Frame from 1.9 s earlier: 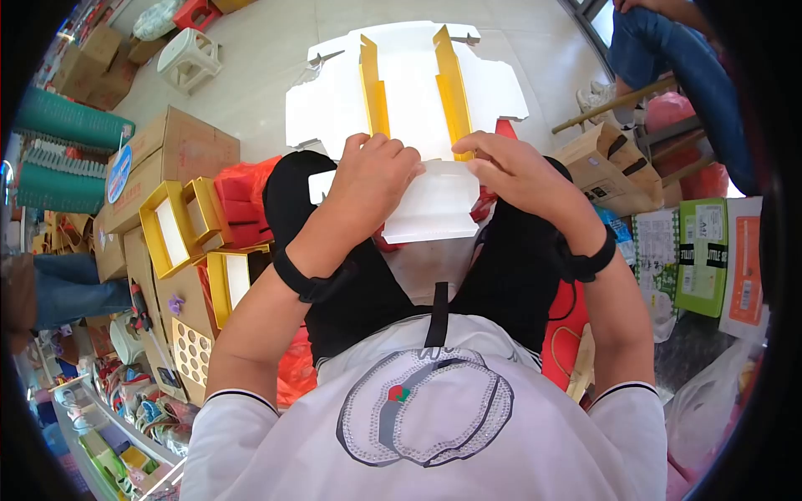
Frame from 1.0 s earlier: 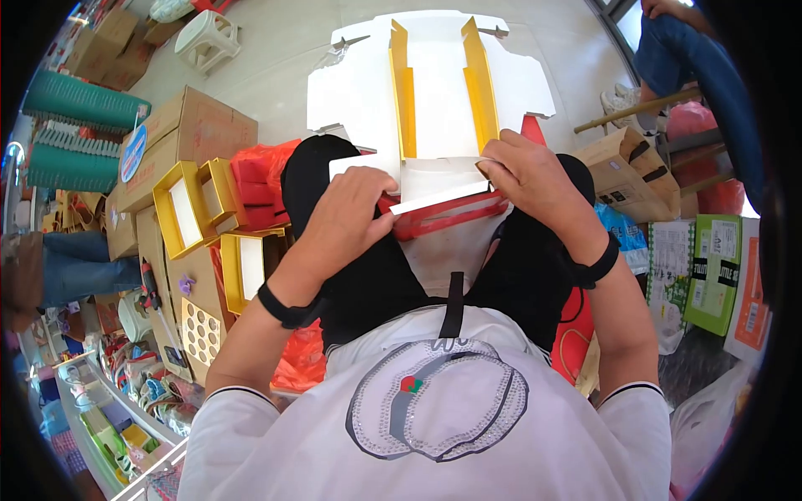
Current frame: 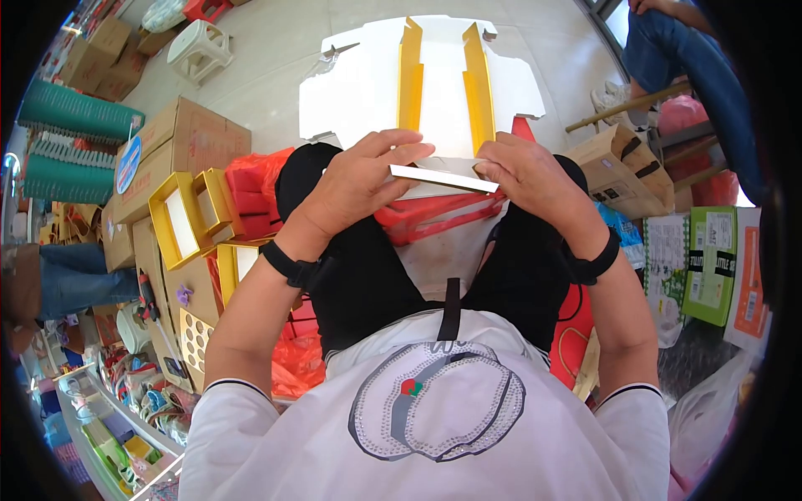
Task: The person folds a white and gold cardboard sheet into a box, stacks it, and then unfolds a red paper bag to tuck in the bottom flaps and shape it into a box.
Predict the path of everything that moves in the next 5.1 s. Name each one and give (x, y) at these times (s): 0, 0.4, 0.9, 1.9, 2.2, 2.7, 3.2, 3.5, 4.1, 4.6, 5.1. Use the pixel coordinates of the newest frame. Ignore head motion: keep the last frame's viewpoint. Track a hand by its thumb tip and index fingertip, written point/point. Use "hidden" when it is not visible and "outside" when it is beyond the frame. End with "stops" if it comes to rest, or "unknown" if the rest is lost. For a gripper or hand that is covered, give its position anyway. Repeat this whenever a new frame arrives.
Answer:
white and gold cardboard box: (445, 110) (444, 107) (441, 99) (442, 94) (442, 95) (443, 92) (443, 111) (404, 128) (398, 113) (392, 106) (390, 104)
left hand: (402, 181)/(434, 145) (390, 181)/(439, 150) (421, 164)/(427, 146) (426, 162)/(424, 142) (421, 168)/(415, 154) (426, 157)/(422, 135) (375, 134)/(394, 125) (343, 144)/(359, 111) (362, 169)/(360, 151) (369, 135)/(362, 132) (357, 133)/(351, 130)
right hand: (482, 166)/(487, 166) (498, 185)/(487, 165) (476, 164)/(481, 154) (472, 163)/(486, 144) (476, 167)/(487, 152) (471, 170)/(480, 154) (469, 199)/(459, 174) (499, 138)/(473, 108) (450, 147)/(456, 142) (430, 136)/(446, 142) (426, 142)/(440, 146)

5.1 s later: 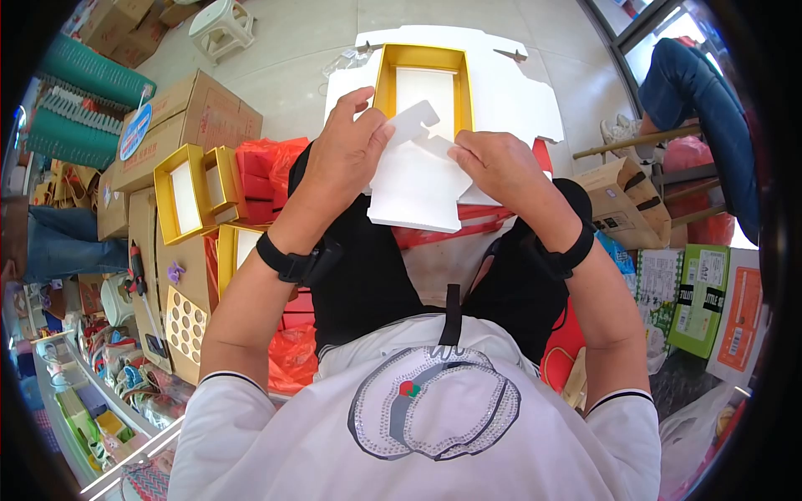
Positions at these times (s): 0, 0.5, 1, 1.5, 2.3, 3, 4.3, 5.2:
white and gold cardboard box: (424, 108) (424, 108) (424, 106) (424, 105) (438, 104) (460, 108) (457, 108) (491, 79)
left hand: (388, 131)/(383, 128) (409, 143)/(417, 122) (411, 151)/(412, 146) (414, 145)/(419, 130) (380, 170)/(400, 145) (414, 164)/(439, 146) (427, 166)/(430, 149) (390, 132)/(398, 100)
right hand: (454, 150)/(465, 156) (450, 153)/(465, 156) (466, 160)/(456, 150) (453, 158)/(461, 156) (471, 154)/(477, 154) (498, 183)/(491, 163) (481, 169)/(494, 163) (519, 138)/(522, 128)

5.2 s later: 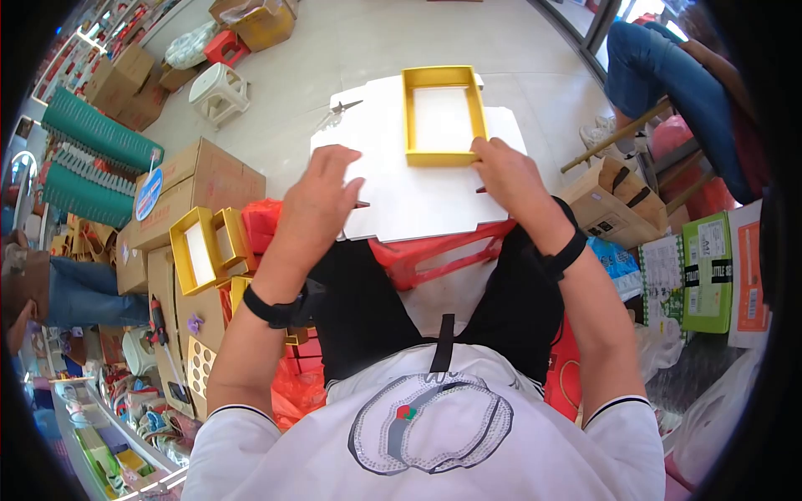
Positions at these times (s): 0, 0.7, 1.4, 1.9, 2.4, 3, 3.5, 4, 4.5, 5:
stack of gold boxes: (248, 292) (248, 292) (282, 306) (285, 300) (283, 306) (276, 336) (237, 365) (240, 241) (319, 115) (330, 91)
white and gold cardboard box: (248, 299) (248, 299) (270, 304) (276, 300) (273, 304) (259, 332) (208, 342) (203, 161) (299, 52) (305, 38)
left hand: (354, 183)/(355, 155) (200, 302)/(194, 295) (277, 335)/(292, 332) (303, 325)/(316, 324) (308, 331)/(317, 339) (293, 361)/(299, 366) (256, 369)/(263, 381) (235, 251)/(231, 275) (297, 140)/(284, 157) (315, 119)/(300, 132)
right hand: (477, 165)/(478, 155) (478, 141)/(466, 105) (396, 203)/(382, 178) (365, 244)/(347, 221) (357, 265)/(341, 244) (332, 309)/(304, 285) (267, 363)/(227, 332) (268, 206)/(274, 155) (349, 73)/(364, 51) (357, 51)/(372, 42)

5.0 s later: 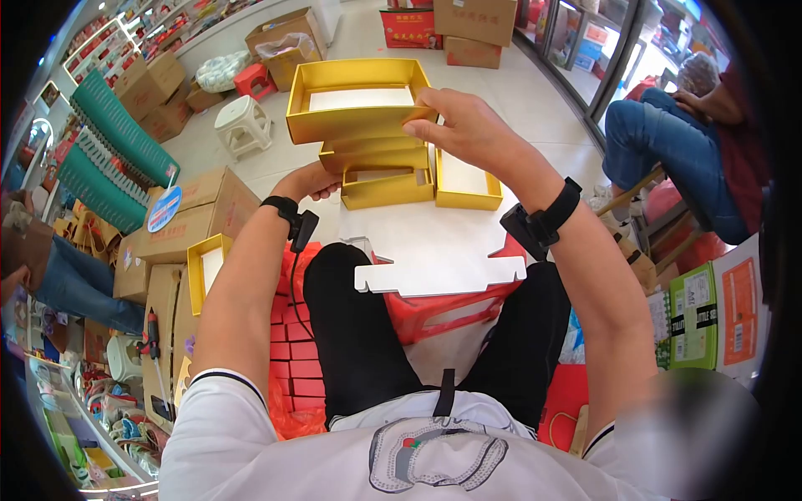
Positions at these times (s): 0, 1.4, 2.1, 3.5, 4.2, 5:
white and gold cardboard box: (361, 100) (481, 155) stops
stack of flat red paper bags: hidden hidden hidden (554, 324) (641, 285) (450, 309)
red paper gift bag: hidden hidden hidden hidden (627, 298) (444, 314)
left hand: (350, 174)/(335, 184) (340, 178)/(342, 182) (350, 236)/(350, 242) (420, 273)/(407, 281) (429, 275)/(417, 281) (380, 288)/(373, 282)
right hand: (410, 125)/(421, 118) (523, 181)/(524, 176) (580, 226)/(581, 208) (534, 342)/(544, 339) (644, 317)/(646, 307) (487, 293)/(480, 281)

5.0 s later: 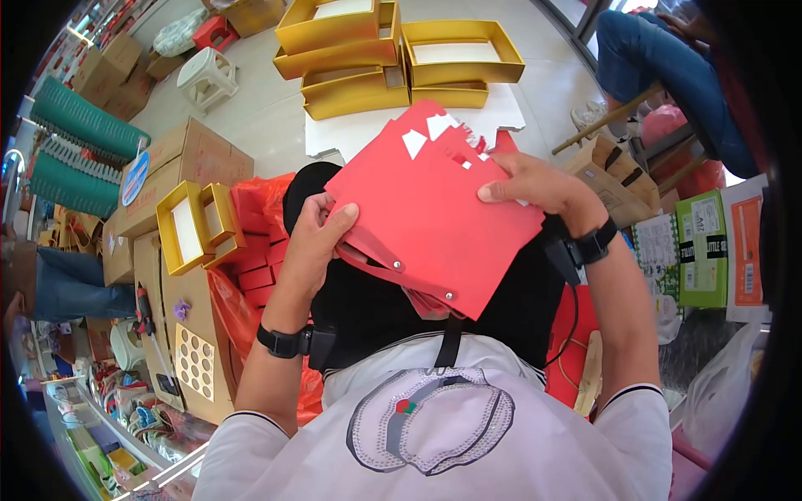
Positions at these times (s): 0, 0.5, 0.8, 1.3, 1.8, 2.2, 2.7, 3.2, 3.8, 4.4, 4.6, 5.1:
stack of flat red paper bags: (436, 207) (414, 186) (447, 265) stops
red paper gift bag: (432, 223) (410, 195) (417, 196) (421, 194) (443, 169) (448, 167) (425, 183) (434, 168) (408, 173) (440, 175) (439, 143) (428, 131)
left hand: (352, 198)/(347, 197) (340, 212)/(317, 215) (335, 200)/(319, 190) (358, 189)/(339, 170) (352, 170)/(332, 139) (388, 154)/(357, 112) (363, 136)/(346, 138) (415, 187)/(353, 112) (360, 163)/(358, 144) (389, 170)/(383, 150) (381, 154)/(375, 131) (342, 116)/(351, 97)
right hand: (482, 194)/(471, 184) (452, 141)/(454, 112) (504, 184)/(512, 179) (490, 208)/(505, 211) (527, 162)/(512, 150) (527, 176)/(511, 147) (532, 146)/(555, 98) (460, 149)/(468, 134) (537, 123)/(546, 93) (503, 164)/(506, 138) (505, 141)/(514, 112) (502, 110)/(491, 85)

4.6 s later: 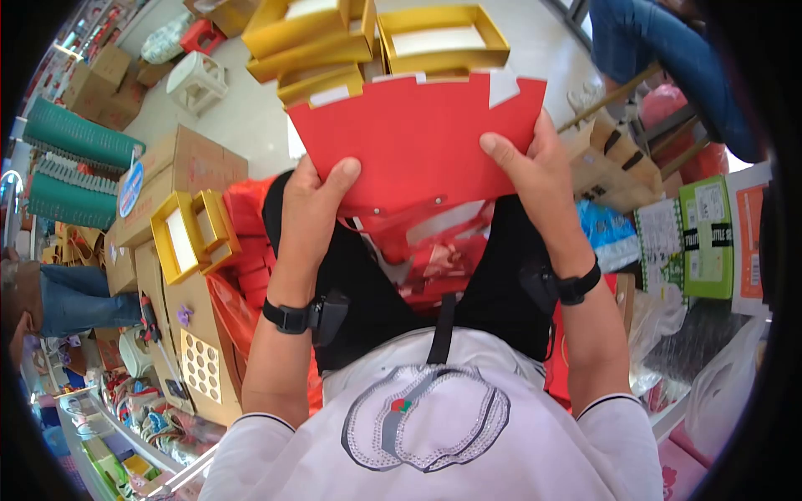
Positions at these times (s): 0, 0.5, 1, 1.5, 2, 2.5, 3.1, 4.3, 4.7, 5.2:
red paper gift bag: (416, 140) (402, 129) (408, 135) (417, 142) (417, 143) (411, 137) (416, 142) (414, 144) (413, 131) (448, 140)
left hand: (355, 157)/(350, 133) (310, 123)/(324, 98) (341, 120)/(329, 98) (347, 130)/(336, 94) (350, 136)/(346, 97) (346, 119)/(344, 91) (351, 124)/(360, 111) (367, 138)/(357, 110) (382, 190)/(336, 121) (456, 244)/(483, 208)
right hand: (488, 134)/(498, 101) (479, 102)/(471, 74) (471, 104)/(466, 77) (487, 98)/(456, 83) (464, 115)/(454, 96) (465, 92)/(448, 80) (472, 115)/(448, 96) (465, 105)/(452, 105) (526, 74)/(490, 80) (531, 142)/(490, 127)

